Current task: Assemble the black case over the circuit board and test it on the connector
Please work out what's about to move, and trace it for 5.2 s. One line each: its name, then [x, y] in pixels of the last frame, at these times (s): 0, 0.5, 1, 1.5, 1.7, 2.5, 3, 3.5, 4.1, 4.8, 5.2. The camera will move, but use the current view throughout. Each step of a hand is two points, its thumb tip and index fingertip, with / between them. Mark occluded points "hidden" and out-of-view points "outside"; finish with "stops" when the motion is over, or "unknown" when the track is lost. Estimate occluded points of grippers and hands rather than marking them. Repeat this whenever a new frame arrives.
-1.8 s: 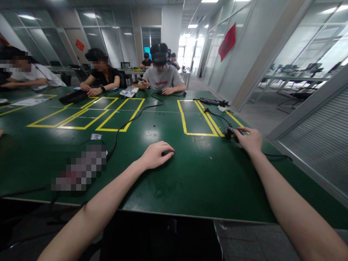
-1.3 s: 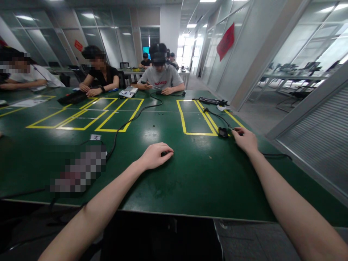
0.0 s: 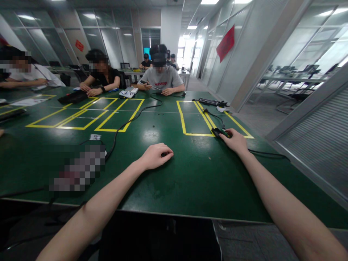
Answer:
circuit board with attached power cables: [225, 133] [193, 147] [176, 161] [173, 155] [172, 155] [173, 155] [172, 153] [173, 151] [173, 148] [173, 156] [173, 158]
black case bottom half: [216, 133] [183, 154] [175, 168] [175, 168] [175, 168] [175, 168] [174, 163] stops
black case top half: [221, 130] [188, 142] [174, 147] [174, 147] [174, 147] [172, 144] stops
left hand: [172, 155]/[173, 157] [171, 152]/[173, 151] [178, 169]/[178, 155] [172, 159]/[168, 153] [171, 158]/[169, 153] [170, 157]/[168, 153] [168, 155]/[166, 153] [165, 151]/[162, 151] [165, 148]/[165, 148] [164, 155]/[163, 155] [164, 159]/[163, 158]
right hand: [219, 134]/[223, 132] [189, 152]/[186, 148] [177, 168]/[171, 162] [180, 162]/[173, 151] [180, 162]/[173, 150] [179, 164]/[171, 151] [178, 159]/[172, 147] [179, 157]/[173, 147] [186, 149]/[186, 152] [188, 155]/[187, 158] [188, 157]/[188, 159]

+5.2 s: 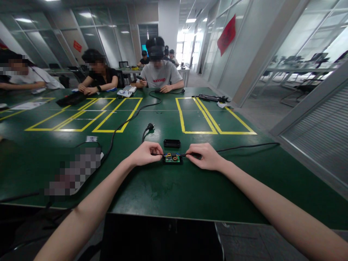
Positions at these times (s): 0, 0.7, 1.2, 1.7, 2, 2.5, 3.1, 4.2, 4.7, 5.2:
black case top half: [172, 144] [172, 144] [172, 144] [172, 144] [172, 144] [172, 144] [172, 143] [172, 147] [173, 152] [173, 151]
left hand: [162, 159]/[161, 158] [162, 160]/[162, 159] [163, 161]/[163, 160] [163, 160]/[161, 161] [164, 159]/[161, 161] [163, 153]/[159, 156] [162, 145]/[163, 145] [161, 145]/[162, 148] [165, 148]/[164, 150] [170, 149]/[168, 152]
right hand: [187, 156]/[187, 159] [187, 157]/[187, 160] [186, 158]/[187, 161] [187, 159]/[188, 163] [186, 158]/[188, 162] [185, 154]/[185, 158] [183, 148]/[178, 144] [182, 146]/[180, 146] [181, 150]/[179, 149] [178, 153]/[176, 151]

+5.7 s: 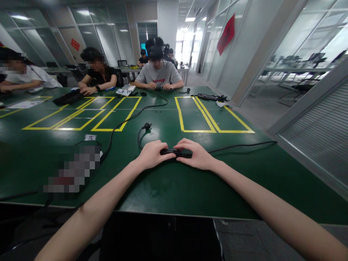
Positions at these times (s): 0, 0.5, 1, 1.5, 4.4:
left hand: [175, 155]/[164, 155] [178, 159]/[170, 152] [176, 157]/[174, 144] [172, 154]/[180, 146] [169, 152]/[173, 150]
right hand: [176, 158]/[173, 151] [178, 157]/[175, 152] [177, 151]/[185, 155] [178, 145]/[185, 161] [228, 126]/[233, 127]

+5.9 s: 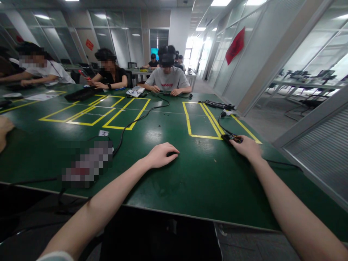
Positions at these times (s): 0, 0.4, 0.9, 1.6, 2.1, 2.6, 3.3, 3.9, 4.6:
circuit board with attached power cables: hidden [192, 154] [183, 161] [181, 157] [182, 158] [182, 156] [180, 154] stops
black case bottom half: hidden [189, 161] [183, 170] [183, 170] [183, 170] [183, 170] [182, 163] stops
black case top half: hidden [186, 150] [175, 159] [180, 149] [182, 147] stops
left hand: [177, 156]/[179, 155] [181, 159]/[182, 151] [182, 174]/[175, 161] [180, 168]/[177, 153] [179, 162]/[178, 148] [176, 156]/[177, 153] [174, 153]/[175, 152] [173, 153]/[172, 154] [173, 153]/[170, 155]

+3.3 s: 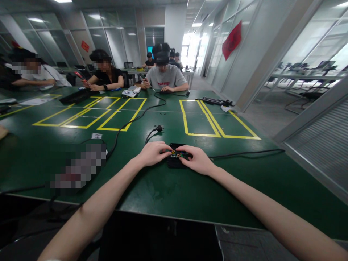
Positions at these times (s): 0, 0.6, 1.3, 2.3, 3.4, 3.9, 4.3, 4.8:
left hand: [171, 153]/[172, 152] [170, 153]/[168, 154] [170, 154]/[167, 156] [166, 161]/[168, 156] [165, 162]/[166, 161] [167, 162]/[165, 159] [166, 160]/[164, 161] [166, 156]/[164, 159]
right hand: [181, 158]/[175, 152] [187, 154]/[186, 152] [189, 163]/[183, 152] [187, 163]/[183, 151] [189, 158]/[188, 160] [187, 158]/[187, 159] [187, 160]/[188, 164] [186, 156]/[188, 160]

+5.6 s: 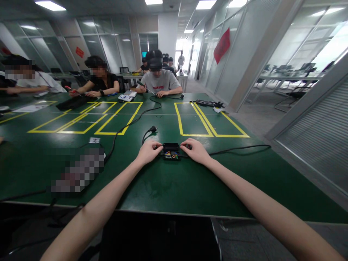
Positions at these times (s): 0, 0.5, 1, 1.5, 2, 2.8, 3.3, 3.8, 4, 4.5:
black case bottom half: [171, 159] [171, 159] [171, 159] [171, 159] [173, 157] [174, 159] [183, 158] [185, 158] [182, 161] [177, 159]
black case top half: [171, 146] [171, 146] [172, 148] [172, 154] [173, 153] [174, 154] [184, 153] [187, 153] [182, 157] [177, 155]
left hand: [162, 147]/[162, 147] [163, 147]/[162, 147] [163, 149]/[162, 149] [163, 150]/[163, 152] [166, 152]/[166, 154] [169, 153]/[166, 156] [183, 150]/[180, 156] [181, 151]/[180, 153] [177, 153]/[174, 156] [172, 163]/[175, 157]
right hand: [180, 147]/[180, 148] [179, 148]/[181, 149] [180, 149]/[181, 150] [180, 152]/[180, 155] [178, 155]/[178, 155] [177, 155]/[180, 157] [180, 155]/[183, 157] [180, 158]/[181, 153] [177, 165]/[175, 156] [177, 160]/[175, 156]

